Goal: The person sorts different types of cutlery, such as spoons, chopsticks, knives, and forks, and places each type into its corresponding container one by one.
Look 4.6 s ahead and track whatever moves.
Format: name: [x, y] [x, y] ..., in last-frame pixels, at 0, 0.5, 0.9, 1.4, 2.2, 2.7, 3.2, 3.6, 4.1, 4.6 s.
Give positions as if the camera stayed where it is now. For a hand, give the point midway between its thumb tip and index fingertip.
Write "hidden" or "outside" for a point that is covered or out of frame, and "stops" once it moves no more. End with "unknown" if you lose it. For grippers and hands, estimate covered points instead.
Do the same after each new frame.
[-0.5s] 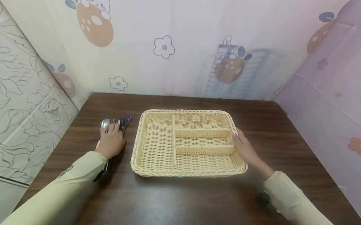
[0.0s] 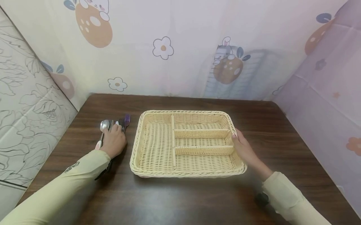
purple metal fork: [122, 136] [122, 135] [121, 132] [131, 131] [153, 137] [154, 139] [155, 141] stops
left hand: [124, 139] [126, 137] [124, 133] [133, 133] [153, 140] [154, 140] [156, 144] [156, 144] [157, 137] [122, 134]

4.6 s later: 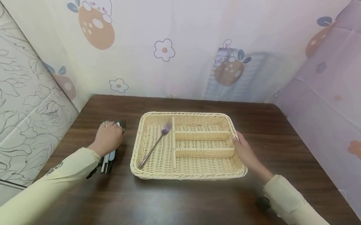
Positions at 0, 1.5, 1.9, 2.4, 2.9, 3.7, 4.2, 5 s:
black fork: [116, 148] [123, 146] [126, 141] [137, 133] [152, 137] [156, 144] stops
left hand: [122, 135] [128, 141] [129, 134] [140, 128] [157, 132] [162, 141] [163, 144] [141, 130]

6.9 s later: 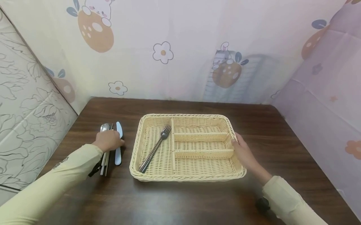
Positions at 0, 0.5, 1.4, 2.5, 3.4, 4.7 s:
light blue plastic knife: [118, 143] [121, 137] [144, 133] [194, 151] [206, 165] [203, 162]
left hand: [123, 144] [125, 138] [149, 134] [199, 154] [210, 164] [168, 125]

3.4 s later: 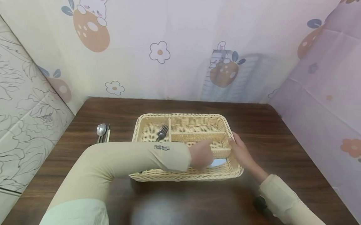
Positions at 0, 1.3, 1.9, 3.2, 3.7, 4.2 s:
spoon with pink bunny handle: [98, 140] [98, 140] [98, 140] hidden [98, 138] [111, 129]
left hand: [207, 163] [165, 125] [104, 136] unknown

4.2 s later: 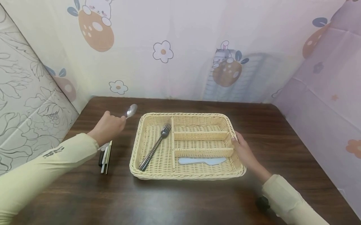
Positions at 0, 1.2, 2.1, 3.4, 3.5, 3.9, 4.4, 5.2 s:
spoon with pink bunny handle: [115, 127] [146, 115] [174, 119] [197, 126] [198, 127] [198, 129] stops
left hand: [121, 125] [152, 117] [183, 119] [206, 123] [206, 124] [206, 128] [204, 130] [163, 113]

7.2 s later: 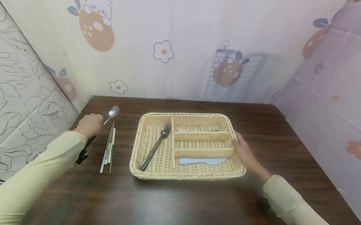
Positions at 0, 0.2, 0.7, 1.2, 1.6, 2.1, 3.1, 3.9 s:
spoon with black handle: [100, 129] [105, 123] [130, 115] [155, 113] [181, 115] [198, 118] [197, 126] [198, 128]
left hand: [106, 128] [112, 122] [136, 114] [160, 112] [184, 114] [202, 118] [206, 123] [202, 121]

